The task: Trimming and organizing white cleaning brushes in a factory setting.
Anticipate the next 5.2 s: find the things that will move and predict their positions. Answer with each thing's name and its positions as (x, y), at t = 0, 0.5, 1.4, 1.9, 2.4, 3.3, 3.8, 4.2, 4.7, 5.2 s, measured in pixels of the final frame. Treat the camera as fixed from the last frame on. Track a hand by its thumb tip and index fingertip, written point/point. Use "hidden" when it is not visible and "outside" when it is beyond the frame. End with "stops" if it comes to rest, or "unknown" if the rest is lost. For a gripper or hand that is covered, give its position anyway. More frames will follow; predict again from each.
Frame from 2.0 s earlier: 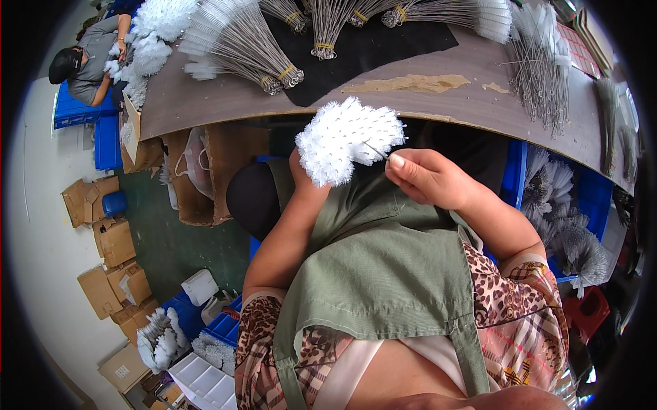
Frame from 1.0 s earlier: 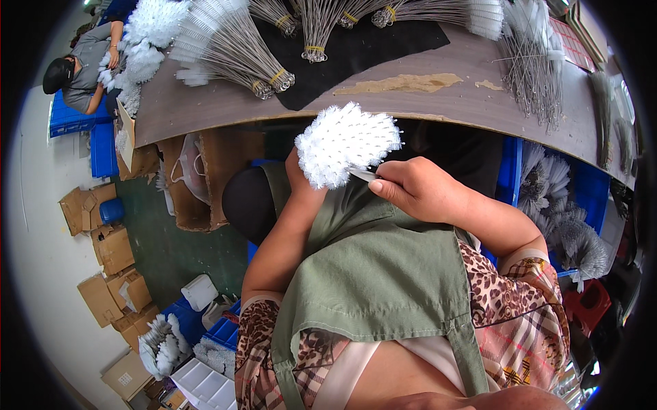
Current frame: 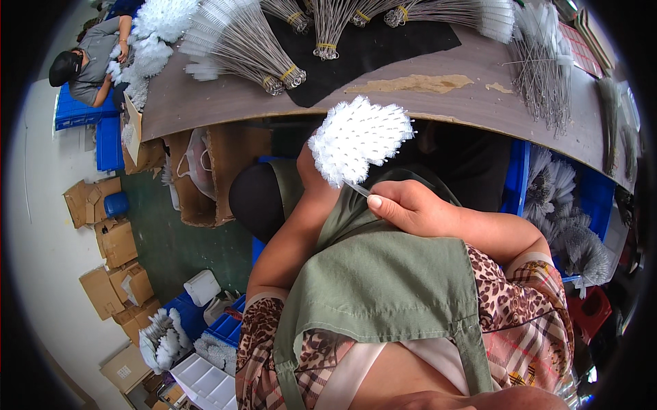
bundle of white wire-handled brushes: (355, 139) (355, 145) (356, 152) (359, 156) (358, 154) (359, 158) (361, 157) (362, 155) (364, 163) (366, 183)
blue-handled thread snips: (364, 193) (365, 193) (374, 183) (379, 185) (383, 182) (402, 178) (391, 190) (389, 187) (398, 170) (406, 154)
right hand: (369, 202)/(380, 219) (366, 204)/(384, 210) (376, 193)/(389, 202) (384, 193)/(396, 208) (387, 190)/(399, 205) (411, 180)/(397, 203) (394, 187)/(407, 224) (392, 185)/(408, 221) (408, 179)/(417, 199) (415, 173)/(410, 150)

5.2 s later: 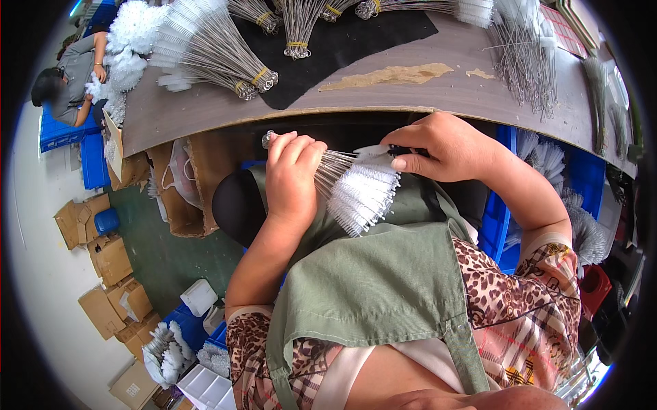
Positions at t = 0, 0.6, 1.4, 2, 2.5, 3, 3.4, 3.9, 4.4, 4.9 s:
bundle of white wire-handled brushes: (348, 182) (353, 190) (325, 181) (344, 123) (319, 152) (312, 144) (312, 149) (321, 155) (323, 153) (296, 159)
blue-handled thread snips: (386, 150) (378, 162) (401, 103) (404, 117) (370, 138) (395, 140) (372, 159) (389, 155) (488, 97) (387, 132)
single white wire-handled brush: hidden hidden hidden hidden hidden hidden hidden hidden (421, 118) (344, 188)
left hand: (316, 159)/(320, 147) (324, 162)/(331, 150) (305, 165)/(303, 152) (358, 167)/(334, 124) (353, 154)/(350, 125) (331, 160)/(320, 138) (325, 164)/(304, 144) (328, 168)/(303, 148) (328, 184)/(301, 157) (332, 199)/(329, 185)
right hand: (397, 168)/(391, 145) (391, 169)/(383, 158) (409, 111)/(391, 102) (385, 132)/(375, 113) (351, 177)/(344, 122) (363, 167)/(362, 143) (351, 172)/(345, 163) (368, 169)/(374, 167) (460, 104)/(462, 101) (358, 158)/(358, 153)

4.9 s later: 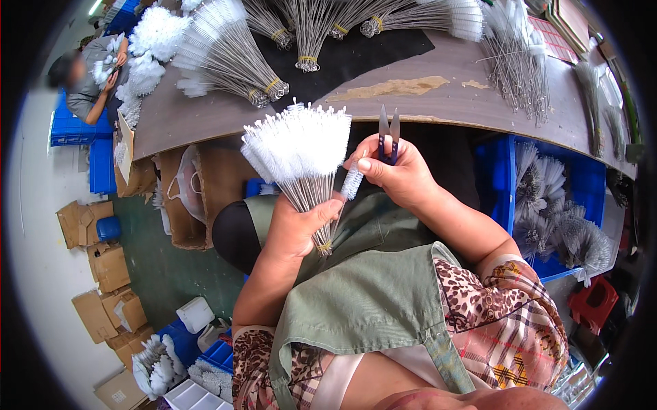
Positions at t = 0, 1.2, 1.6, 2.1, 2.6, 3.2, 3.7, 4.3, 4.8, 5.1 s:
bundle of white wire-handled brushes: (302, 164) (293, 178) (295, 180) (295, 180) (292, 181) (289, 173) (285, 135) (299, 147) (316, 170) (322, 185)
blue-handled thread snips: (388, 138) (377, 167) (369, 172) (368, 174) (368, 176) (395, 151) (365, 167) (546, 63) (381, 155) (379, 167)
single white wire-handled brush: (347, 193) (340, 199) (341, 201) (342, 203) (340, 204) (336, 189) (333, 140) (525, 44) hidden hidden
left hand: (335, 204)/(332, 191) (331, 214)/(325, 200) (333, 215)/(327, 202) (333, 216)/(328, 203) (331, 218)/(325, 206) (326, 204)/(320, 193) (332, 153)/(323, 147) (334, 174)/(322, 166) (366, 196)/(351, 163) (348, 182)/(345, 163)
right hand: (361, 162)/(360, 159) (384, 174)/(381, 174) (376, 182)/(377, 179) (376, 184)/(378, 177) (380, 179)/(379, 191) (376, 163)/(375, 177) (340, 198)/(351, 188) (526, 55)/(530, 49) (355, 202)/(344, 144) (354, 211)/(344, 154)

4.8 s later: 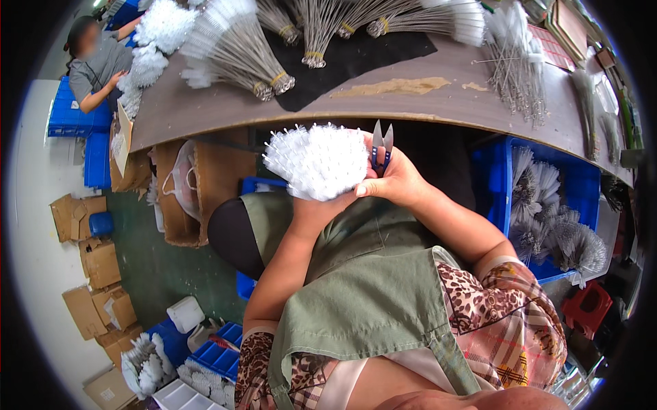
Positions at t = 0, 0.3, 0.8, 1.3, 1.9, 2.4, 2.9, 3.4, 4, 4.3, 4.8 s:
bundle of white wire-handled brushes: (317, 163) (321, 180) (316, 177) (308, 176) (309, 178) (324, 180) (330, 186) (329, 188) (330, 189) (325, 184) (323, 181)
blue-handled thread snips: (382, 150) (380, 163) (381, 166) (362, 209) (359, 210) (360, 209) (360, 214) (362, 216) (365, 208) stops
left hand: (366, 190)/(352, 158) (347, 178)/(345, 159) (339, 167)/(335, 148) (322, 171)/(327, 143) (338, 176)/(332, 144) (341, 174)/(337, 146) (337, 179)/(333, 158) (347, 181)/(344, 161) (346, 184)/(345, 165) (351, 185)/(354, 163) (349, 183)/(352, 161)
right hand: (356, 195)/(346, 139) (354, 205)/(345, 149) (370, 191)/(360, 157) (372, 204)/(376, 240) (367, 202)/(380, 237) (368, 210)/(379, 237) (366, 211)/(385, 237) (369, 215)/(388, 240) (375, 207)/(384, 235) stops

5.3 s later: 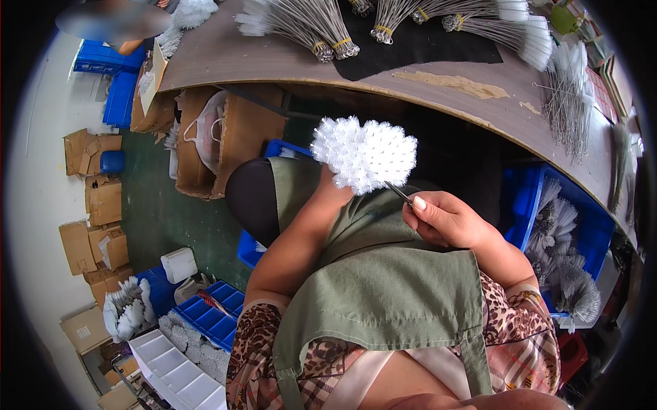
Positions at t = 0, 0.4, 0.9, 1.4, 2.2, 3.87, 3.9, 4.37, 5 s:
bundle of white wire-handled brushes: (362, 156) (365, 152) (357, 148) (371, 147) (384, 159) (382, 172) (383, 171) (379, 167) (362, 154)
blue-handled thread snips: (404, 198) (413, 182) (426, 167) (432, 169) (478, 138) (384, 101) (385, 100) (394, 96) (430, 146)
left hand: (387, 162)/(391, 144) (345, 148)/(341, 132) (346, 147)/(336, 134) (337, 149)/(337, 134) (367, 192)/(356, 169) (391, 200)/(389, 157) (391, 201)/(390, 159) (389, 196)/(386, 165) (397, 178)/(396, 144)
right hand: (417, 198)/(416, 230) (424, 184)/(418, 216) (437, 167)/(418, 194) (404, 184)/(406, 173) (458, 139)/(459, 141) (379, 111)/(391, 120) (379, 111)/(391, 120) (386, 101)/(394, 107) (396, 194)/(399, 129)

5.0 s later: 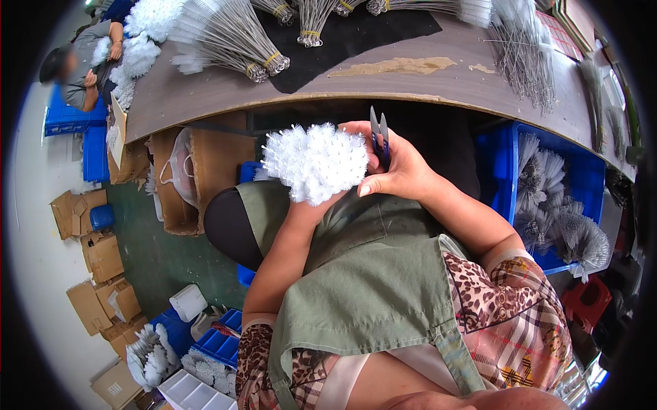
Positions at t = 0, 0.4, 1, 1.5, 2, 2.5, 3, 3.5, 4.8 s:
bundle of white wire-handled brushes: (315, 164) (312, 176) (318, 173) (322, 175) (325, 172) (324, 170) (315, 176) (312, 173) (296, 183)
blue-handled thread snips: (381, 138) (378, 149) (377, 150) (380, 152) (380, 149) (380, 149) (378, 156) (379, 155) (362, 196)
left hand: (357, 177)/(349, 144) (324, 156)/(346, 148) (335, 166)/(338, 147) (352, 175)/(347, 151) (320, 164)/(317, 150) (329, 168)/(323, 150) (324, 165)/(341, 150) (330, 161)/(345, 143) (330, 166)/(326, 166)
right hand: (356, 196)/(346, 129) (355, 208)/(341, 137) (354, 201)/(343, 140) (356, 203)/(347, 143) (357, 196)/(350, 141) (357, 197)/(352, 140) (355, 205)/(347, 146) (354, 195)/(345, 145) (372, 192)/(373, 229)

